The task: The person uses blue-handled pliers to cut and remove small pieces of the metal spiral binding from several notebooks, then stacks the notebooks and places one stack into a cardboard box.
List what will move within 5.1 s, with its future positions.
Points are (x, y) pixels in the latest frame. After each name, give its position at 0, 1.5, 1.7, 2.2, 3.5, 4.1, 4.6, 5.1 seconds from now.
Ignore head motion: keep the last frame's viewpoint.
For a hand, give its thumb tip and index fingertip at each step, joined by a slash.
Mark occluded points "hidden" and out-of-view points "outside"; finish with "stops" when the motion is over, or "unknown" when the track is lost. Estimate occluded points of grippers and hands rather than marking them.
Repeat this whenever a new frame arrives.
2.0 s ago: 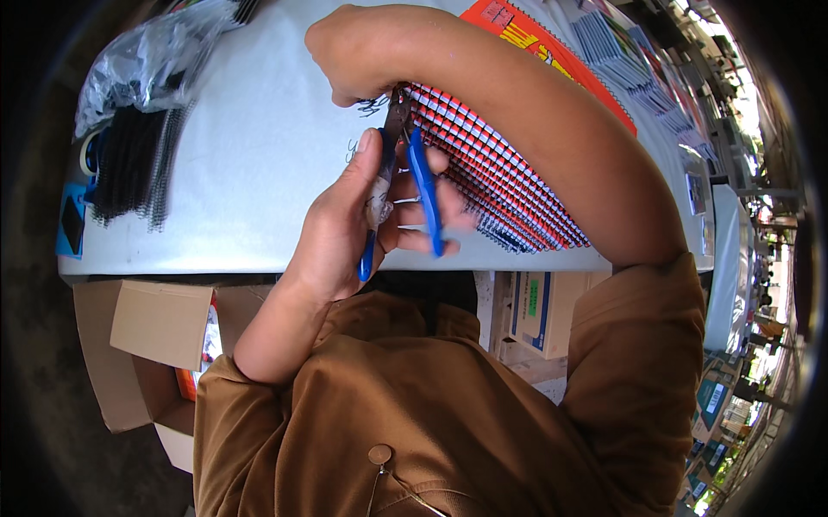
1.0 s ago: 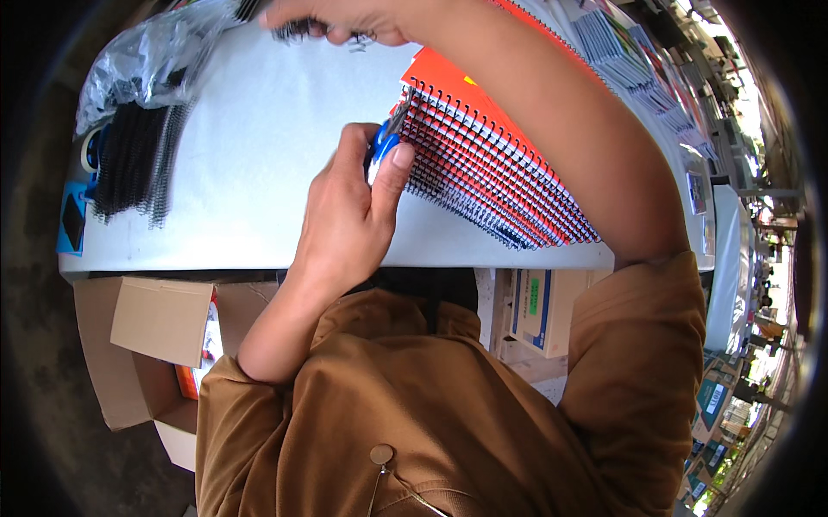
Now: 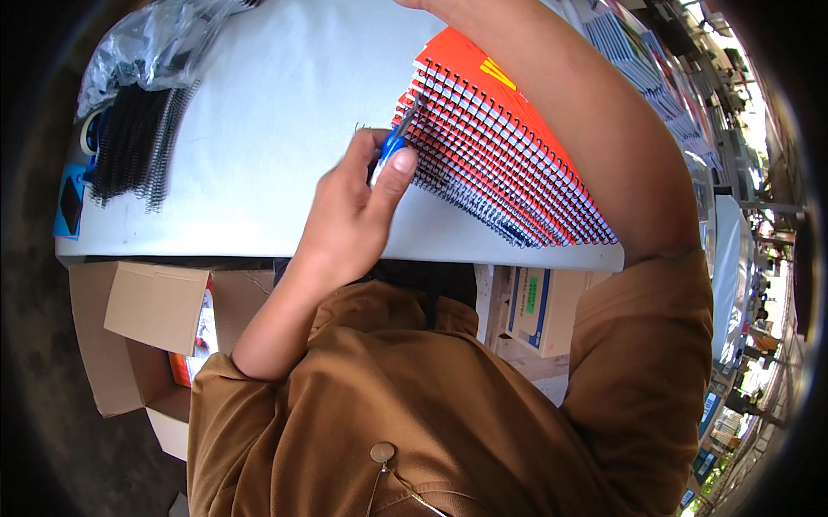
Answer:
blue-handled cutting pliers: (392, 146) (387, 172) (386, 180) (378, 186) (380, 188) (377, 180) (236, 169) (236, 169)
left hand: (411, 148)/(390, 149) (382, 149)/(399, 158) (363, 146)/(428, 172) (364, 158)/(420, 188) (354, 155)/(415, 186) (389, 187)/(364, 166) (241, 80)/(287, 43) (235, 66)/(255, 47)

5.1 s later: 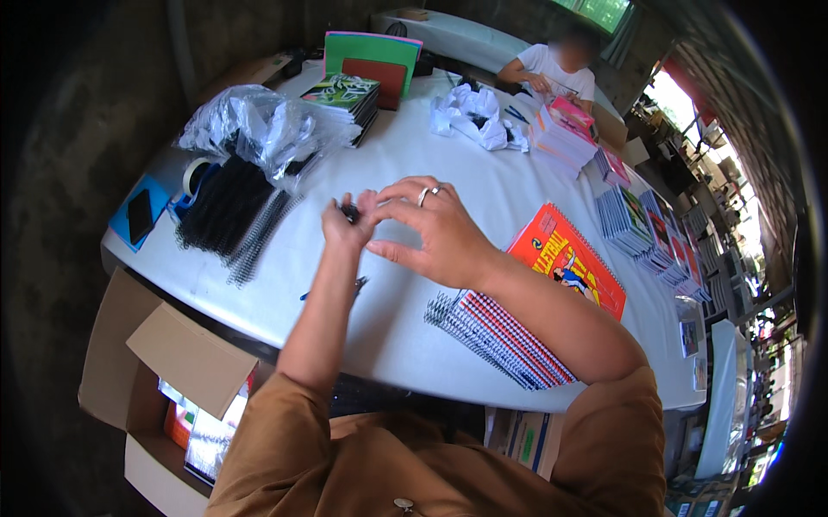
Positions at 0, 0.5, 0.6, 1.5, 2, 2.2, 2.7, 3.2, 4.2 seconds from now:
stack of orange volleyball notebooks: (550, 278) (550, 278) (550, 278) (549, 283) (523, 202) (459, 135) (414, 168) (410, 133) (384, 118)
left hand: (331, 201)/(351, 192) (321, 186)/(338, 180) (340, 215)/(357, 210) (479, 267)/(479, 262) (476, 181)/(467, 156) (428, 88)/(440, 98) (365, 149)/(389, 159) (381, 162)/(366, 151) (387, 168)/(375, 153)
right hand: (377, 253)/(379, 226) (400, 216)/(395, 193) (455, 164)/(449, 132) (581, 226)/(548, 232) (573, 177)/(544, 169) (502, 114)/(477, 119) (448, 154)/(435, 160) (448, 121)/(440, 124) (427, 81)/(442, 77)

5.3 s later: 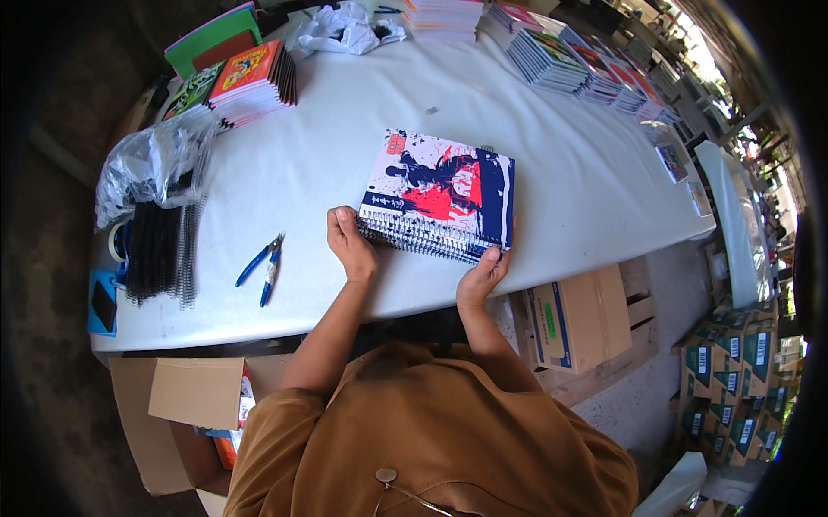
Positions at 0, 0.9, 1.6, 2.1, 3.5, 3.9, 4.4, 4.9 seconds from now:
blue-handled cutting pliers: (265, 262) (265, 262) (368, 284) (373, 272) (367, 267) (367, 261) stops
left hand: (339, 205)/(354, 218) (337, 204)/(343, 212) (361, 268)/(388, 269) (365, 254)/(395, 261) (358, 254)/(395, 267) (357, 242)/(395, 256) stops
right hand: (493, 247)/(514, 222) (501, 231)/(519, 209) (363, 229)/(359, 222) (357, 234)/(357, 221) (351, 220)/(350, 220) (355, 222)/(357, 211) (351, 213)/(352, 212) (345, 214)/(345, 210)

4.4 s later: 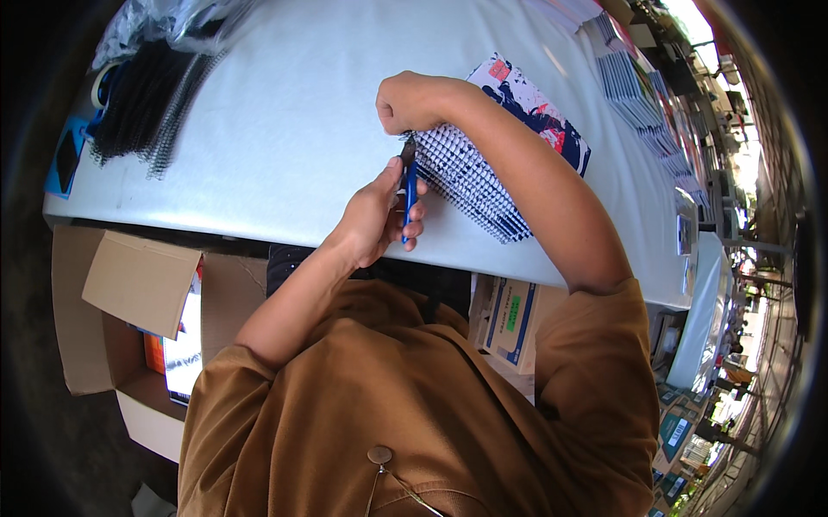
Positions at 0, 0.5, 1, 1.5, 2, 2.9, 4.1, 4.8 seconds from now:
blue-handled cutting pliers: (408, 185) (415, 184) (425, 183) (429, 177) (441, 170) (433, 175) (415, 184) (396, 184)
bunch of black spiral wire clippings: hidden (401, 129) (401, 124) (394, 122) (384, 116) hidden hidden hidden
left hand: (392, 158)/(427, 189) (398, 159)/(433, 192) (409, 150)/(449, 185) (399, 146)/(437, 177) (399, 140)/(454, 173) (405, 149)/(432, 185) (402, 160)/(428, 193) (378, 155)/(426, 185)
right hand: (397, 127)/(397, 126) (390, 125)/(391, 121) (385, 117)/(386, 113) (379, 114)/(382, 112) (363, 105)/(366, 104) (455, 160)/(456, 109) (458, 154)/(446, 105) (454, 157)/(448, 102)

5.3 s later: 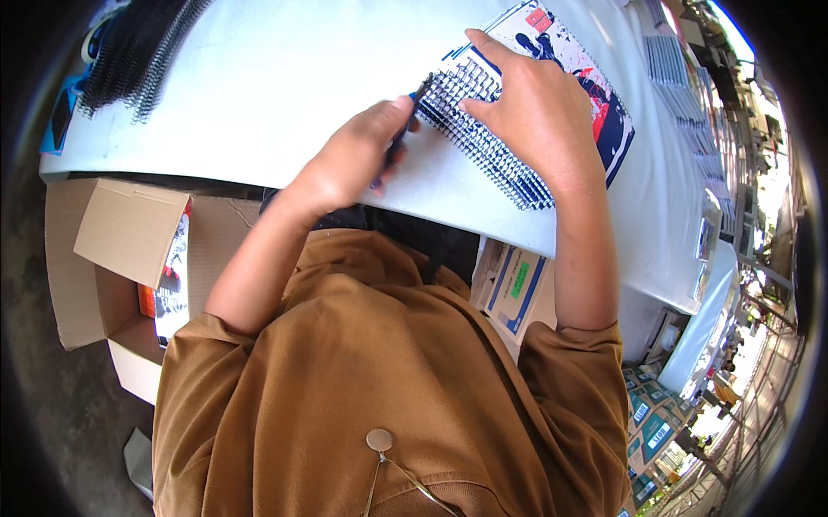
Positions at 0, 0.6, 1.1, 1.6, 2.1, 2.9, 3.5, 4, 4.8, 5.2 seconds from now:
blue-handled cutting pliers: (405, 116) (405, 112) (407, 110) (396, 119) (394, 118) (395, 118) (373, 140) (382, 142) (381, 117) (255, 75)
left hand: (402, 99)/(411, 135) (414, 116)/(382, 130) (406, 119)/(384, 136) (404, 123)/(379, 135) (402, 122)/(368, 131) (400, 113)/(388, 150) (371, 106)/(413, 145) (370, 114)/(418, 144) (376, 126)/(349, 118) (260, 51)/(310, 34)
right hand: (475, 99)/(477, 35) (482, 107)/(496, 44) (484, 109)/(497, 49) (486, 102)/(495, 47) (488, 102)/(496, 48) (491, 96)/(493, 45) (495, 95)/(493, 45) (500, 94)/(492, 46) (485, 88)/(488, 27) (252, 64)/(262, 32)

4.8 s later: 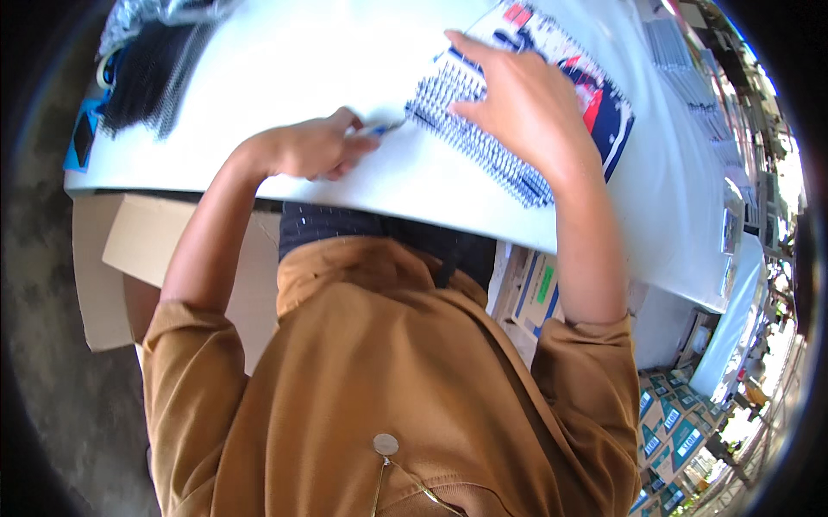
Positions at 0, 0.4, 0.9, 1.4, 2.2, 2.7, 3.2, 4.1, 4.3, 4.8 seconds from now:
blue-handled cutting pliers: (378, 131) (258, 102) stops
stack of navy and white martial arts notebooks: (528, 101) (528, 101) (528, 101) (518, 104) outside outside outside outside outside outside
left hand: (371, 140)/(349, 134) (257, 82)/(300, 61) (178, 21)/outside (295, 55)/(307, 46) outside outside outside outside outside outside
right hand: (464, 91)/(454, 31) (247, 96)/(253, 66) (531, 61)/(552, 15) (578, 144)/(582, 115) (472, 24)/(518, 9) outside outside outside outside outside

